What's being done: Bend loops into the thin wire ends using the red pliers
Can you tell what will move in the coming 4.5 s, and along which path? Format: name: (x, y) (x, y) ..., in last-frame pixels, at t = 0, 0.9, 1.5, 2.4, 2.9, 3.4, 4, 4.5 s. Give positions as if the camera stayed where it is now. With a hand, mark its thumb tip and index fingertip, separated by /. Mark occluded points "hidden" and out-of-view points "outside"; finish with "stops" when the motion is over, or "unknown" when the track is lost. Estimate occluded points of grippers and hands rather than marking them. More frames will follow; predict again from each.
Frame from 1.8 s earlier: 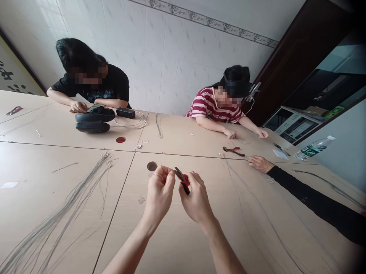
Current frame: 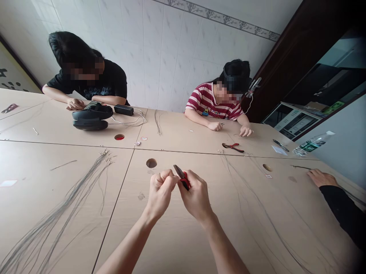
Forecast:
red-handled pliers: (183, 178) (185, 177) (184, 179) (196, 174) (195, 176) stops
left hand: (174, 178)/(162, 188) (173, 176)/(161, 187) (175, 171)/(171, 180) (176, 173)/(176, 178) (181, 177)/(179, 180) (179, 173)/(179, 179) (180, 177)/(179, 180) (179, 177)/(179, 181)
right hand: (181, 179)/(183, 186) (182, 178)/(186, 186) (178, 179)/(177, 180) (185, 173)/(188, 183) stops

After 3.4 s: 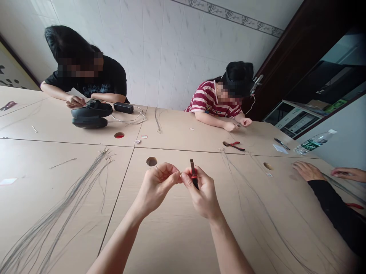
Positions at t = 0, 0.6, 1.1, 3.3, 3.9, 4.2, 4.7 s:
red-handled pliers: (194, 175) (195, 176) (194, 176) (193, 184) (187, 189) (194, 177) (188, 179)
thin wire strand: (181, 176) (181, 177) (181, 177) (168, 203) (169, 215) (176, 182) (173, 197)
left hand: (180, 172)/(179, 178) (181, 176)/(179, 178) (179, 176)/(179, 179) (135, 191)/(141, 189) (175, 187)/(174, 202) (169, 177)/(170, 182) (175, 173)/(179, 176)
right hand: (183, 174)/(185, 181) (183, 174)/(185, 181) (184, 174)/(186, 182) (183, 184)/(189, 192) (177, 191)/(184, 197) (184, 177)/(184, 183) (176, 178)/(173, 182)

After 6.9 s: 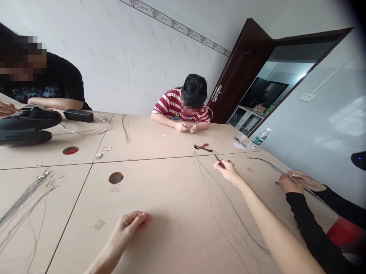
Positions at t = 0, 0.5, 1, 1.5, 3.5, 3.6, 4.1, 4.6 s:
red-handled pliers: (220, 162) (196, 150) (203, 152) (211, 153) (201, 207) (201, 207) (200, 208) (177, 208)
thin wire strand: (225, 196) (213, 195) hidden hidden hidden hidden hidden hidden
thin wire strand: hidden hidden hidden hidden hidden outside outside (10, 224)
left hand: (149, 211)/(149, 226) (146, 210)/(148, 227) (146, 210)/(148, 228) (141, 228)/(145, 239) unknown
right hand: (215, 164)/(215, 166) (192, 152)/(193, 150) unknown

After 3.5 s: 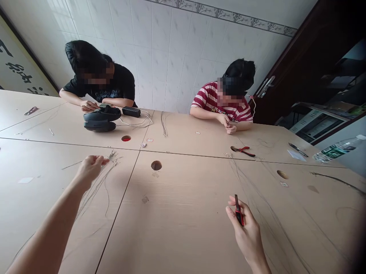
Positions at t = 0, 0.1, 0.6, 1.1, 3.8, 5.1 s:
red-handled pliers: (238, 212) (239, 212) (237, 212) (215, 204) hidden (232, 166)
thin wire strand: hidden (86, 198) (80, 180) (107, 179) hidden (241, 226)
right hand: (229, 207)/(230, 201) (229, 207)/(230, 201) (227, 207)/(228, 202) (204, 196)/(204, 200) unknown

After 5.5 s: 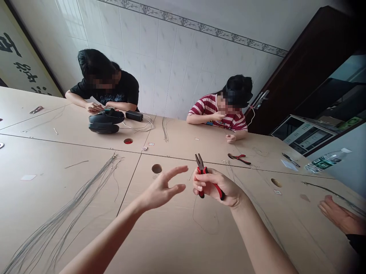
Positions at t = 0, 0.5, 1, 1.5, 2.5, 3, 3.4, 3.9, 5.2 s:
red-handled pliers: (204, 175) (207, 173) (187, 165) (193, 168) (189, 170) (186, 172) (191, 170) (185, 171) (195, 168)
thin wire strand: (194, 218) (189, 207) (174, 200) (179, 198) (176, 199) (175, 199) (174, 200) (176, 202) (175, 199)
left hand: (185, 184)/(189, 168) (185, 173)/(185, 173) (177, 167)/(175, 167) (173, 172)/(175, 163) (175, 165)/(175, 174) (174, 163)/(173, 172) (173, 168)/(169, 179) (174, 171)/(170, 182) (180, 163)/(180, 172)
right hand: (196, 176)/(199, 180) (199, 170)/(197, 174) (178, 167)/(178, 171) (184, 164)/(186, 171) (180, 167)/(182, 175) (176, 169)/(178, 176) (180, 167)/(182, 174) (175, 173)/(178, 179) (185, 162)/(184, 169)

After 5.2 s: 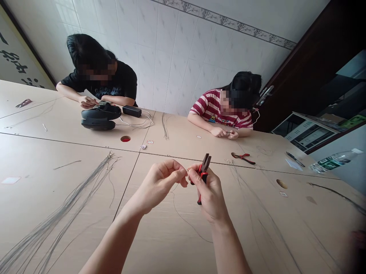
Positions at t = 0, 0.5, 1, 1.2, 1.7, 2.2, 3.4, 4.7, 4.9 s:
thin wire strand: (179, 215) (179, 217) (182, 217) (181, 217) (185, 214) (181, 216) (188, 213) stops
left hand: (185, 169)/(185, 179) (182, 181)/(181, 189) (184, 178)/(185, 178) (179, 179)/(180, 183) (181, 177)/(181, 178) (183, 179)/(183, 183) (185, 177)/(186, 185) (186, 175)/(186, 181) (181, 172)/(181, 181)
right hand: (191, 169)/(189, 175) (191, 176)/(191, 182) (192, 176)/(194, 183) (193, 175)/(196, 183) (193, 176)/(196, 184) (193, 176)/(196, 185) (193, 177)/(197, 185) (193, 173)/(195, 184) (193, 173)/(195, 184)

